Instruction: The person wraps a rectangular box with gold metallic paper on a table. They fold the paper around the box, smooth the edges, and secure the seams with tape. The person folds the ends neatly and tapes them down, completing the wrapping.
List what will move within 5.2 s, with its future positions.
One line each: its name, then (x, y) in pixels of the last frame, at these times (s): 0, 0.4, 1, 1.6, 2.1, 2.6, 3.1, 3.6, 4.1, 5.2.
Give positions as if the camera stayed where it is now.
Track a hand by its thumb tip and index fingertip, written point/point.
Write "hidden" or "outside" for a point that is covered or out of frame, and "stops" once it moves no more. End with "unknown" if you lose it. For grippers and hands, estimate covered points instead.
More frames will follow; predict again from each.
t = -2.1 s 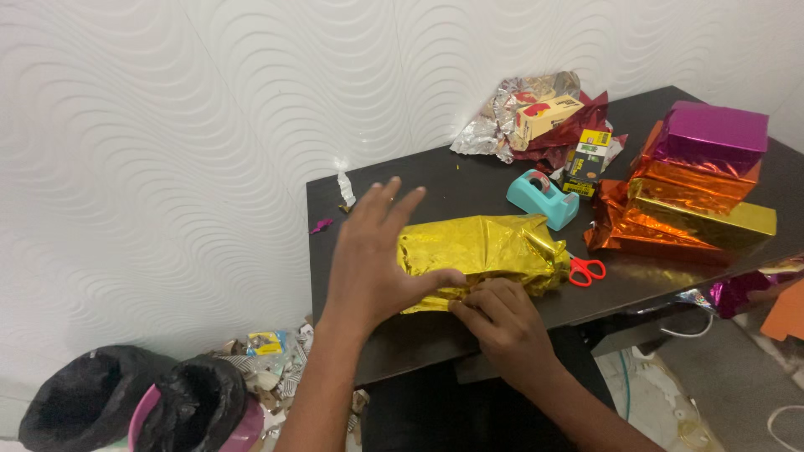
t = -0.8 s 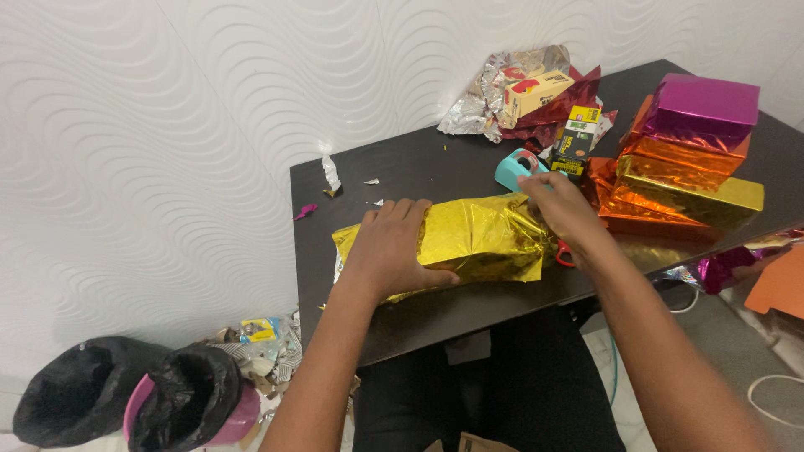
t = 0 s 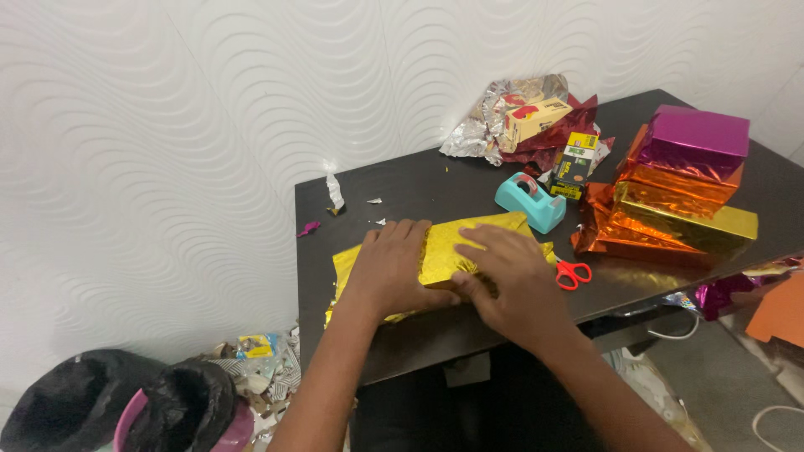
box wrapped in gold foil paper: (437, 261) (437, 268) (437, 270) (436, 260) (441, 259) (439, 256) (431, 214) (421, 209) stops
left hand: (455, 303)/(426, 226) (437, 310)/(404, 201) (419, 312)/(384, 209) (447, 300)/(434, 214) (444, 301)/(436, 214) (443, 292)/(434, 210) (427, 213)/(415, 185) (427, 225)/(413, 197) (427, 221)/(414, 201) (417, 218)/(414, 197)
right hand: (462, 276)/(466, 247) (454, 288)/(448, 254) (451, 288)/(447, 253) (465, 282)/(466, 231) (499, 280)/(543, 217) (459, 262)/(456, 234) (446, 188)/(447, 189) (446, 190)/(439, 164) (448, 218)/(443, 194) (451, 221)/(445, 199)

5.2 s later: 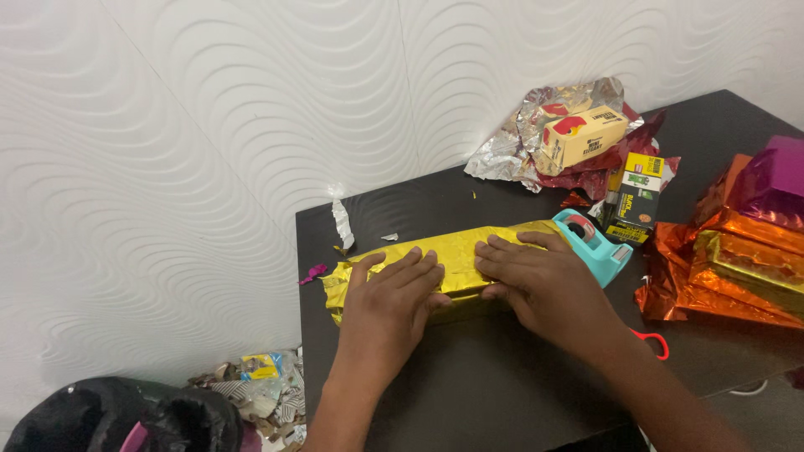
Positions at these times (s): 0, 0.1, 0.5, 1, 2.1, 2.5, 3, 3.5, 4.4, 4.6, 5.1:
box wrapped in gold foil paper: (452, 274) (452, 274) (452, 280) (451, 274) (455, 270) (454, 274) (454, 268) (450, 274) (448, 289) stops
turquoise tape dispenser: (593, 247) (593, 247) (593, 247) (593, 247) (593, 247) (593, 247) (585, 242) (577, 246) (569, 242) stops
left hand: (445, 297)/(440, 270) (443, 297)/(440, 273) (439, 295)/(441, 262) (453, 293)/(437, 251) (477, 304)/(448, 272) (476, 303)/(447, 271) (476, 302)/(446, 269) (471, 305)/(442, 274) (464, 309)/(433, 277) (459, 311)/(435, 282) (452, 308)/(433, 282)
right hand: (487, 295)/(480, 266) (486, 296)/(480, 267) (487, 293)/(484, 257) (485, 302)/(483, 271) (658, 215)/(654, 204) (600, 232)/(613, 237) (593, 239)/(619, 245) (569, 244)/(588, 258) (564, 241)/(592, 233) (563, 240)/(595, 232) (552, 232)/(584, 243)

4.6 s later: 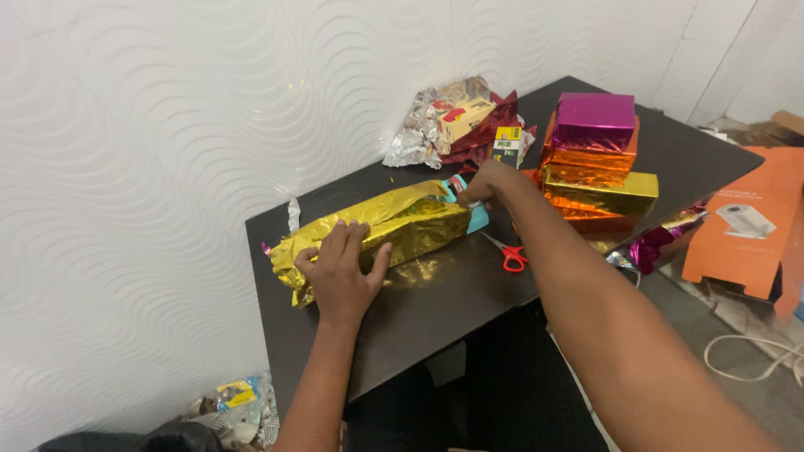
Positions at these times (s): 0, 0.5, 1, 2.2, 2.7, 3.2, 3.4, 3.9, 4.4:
right hand: (465, 204)/(486, 195) (457, 201)/(481, 205) (466, 210)/(486, 203) (467, 175)/(474, 198) (460, 210)/(491, 193) (453, 199)/(469, 209) (459, 191)/(472, 196) (467, 203)/(481, 202) (474, 211)/(480, 204)

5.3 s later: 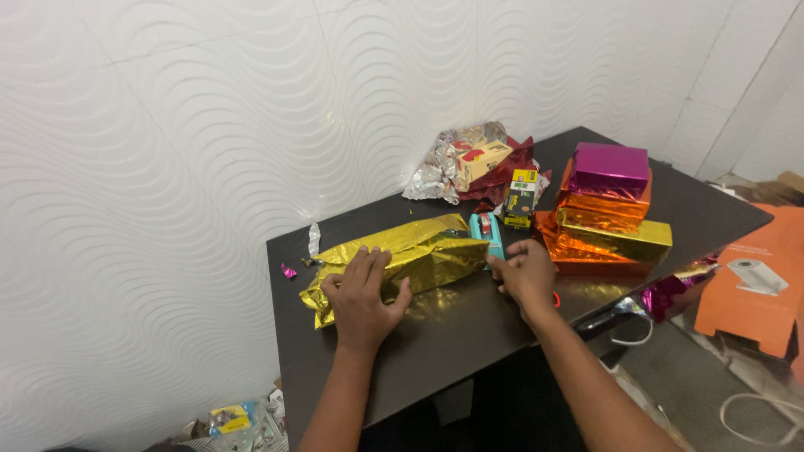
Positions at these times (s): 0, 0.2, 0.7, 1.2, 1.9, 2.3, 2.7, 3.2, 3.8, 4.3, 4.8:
left hand: (405, 280)/(386, 255) (406, 282)/(386, 256) (392, 284)/(386, 250) (387, 290)/(383, 241) (388, 290)/(388, 250) (390, 289)/(390, 251) (391, 287)/(392, 248) (389, 290)/(390, 250) (389, 293)/(389, 250) (381, 280)/(377, 227) (382, 229)/(381, 233)
right hand: (491, 258)/(509, 252) (497, 248)/(514, 250) (424, 250)/(426, 229) (402, 249)/(407, 224) (401, 248)/(405, 242) (403, 249)/(404, 242) (408, 253)/(412, 228) (431, 228)/(422, 224) (448, 284)/(408, 261) (467, 307)/(457, 291) (422, 248)/(440, 246)

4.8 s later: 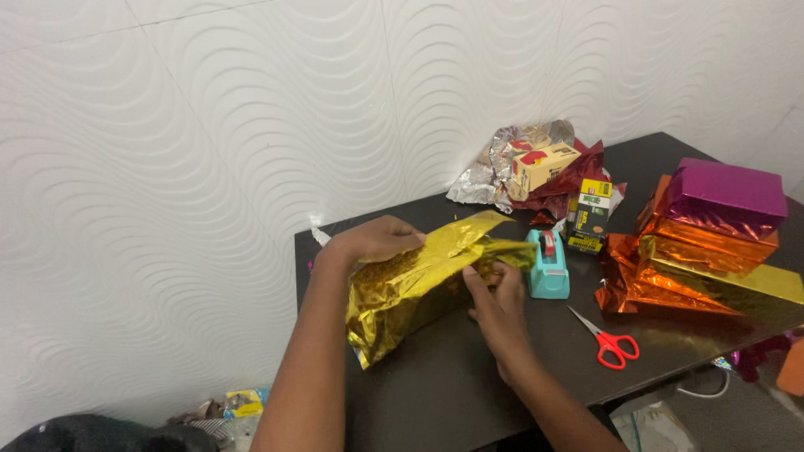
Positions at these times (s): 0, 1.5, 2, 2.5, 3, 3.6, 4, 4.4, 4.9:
box wrapped in gold foil paper: (430, 279) (435, 279) (436, 274) (436, 276) (436, 279) (436, 283) (433, 279) (416, 220) (437, 221)
left hand: (424, 240)/(421, 243) (378, 247)/(381, 234) (404, 231)/(404, 224) (404, 233)/(402, 223) (403, 233)/(400, 229) (402, 233)/(400, 231) (405, 228)/(386, 214) (392, 213)/(371, 193) (375, 220)/(348, 196)
right hand: (471, 271)/(491, 265) (453, 210)/(449, 196) (454, 220)/(439, 213) (470, 202)/(461, 197) (452, 215)/(444, 211) (451, 215)/(445, 214) (467, 214)/(460, 227) (441, 211)/(445, 185) (443, 220)/(454, 174)

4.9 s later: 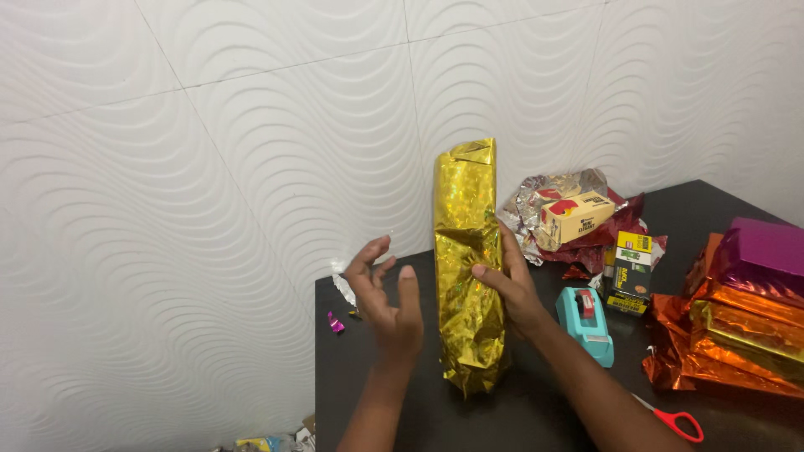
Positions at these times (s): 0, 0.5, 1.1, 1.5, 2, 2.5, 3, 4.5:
box wrapped in gold foil paper: (469, 270) (444, 290) (452, 308) (455, 300) (459, 305) (435, 295) (434, 299) (387, 280)
left hand: (404, 271)/(376, 245) (412, 264)/(382, 237) (424, 278)/(399, 244) (432, 273)/(401, 241) (439, 271)/(412, 254) (397, 258)/(395, 264) (393, 260)/(417, 260) (337, 275)/(353, 262)
right hand: (476, 270)/(487, 218) (454, 297)/(451, 235) (465, 280)/(459, 233) (469, 275)/(468, 226) (475, 242)/(457, 247) (459, 260)/(451, 247) (451, 264)/(431, 260) (419, 320)/(423, 263)

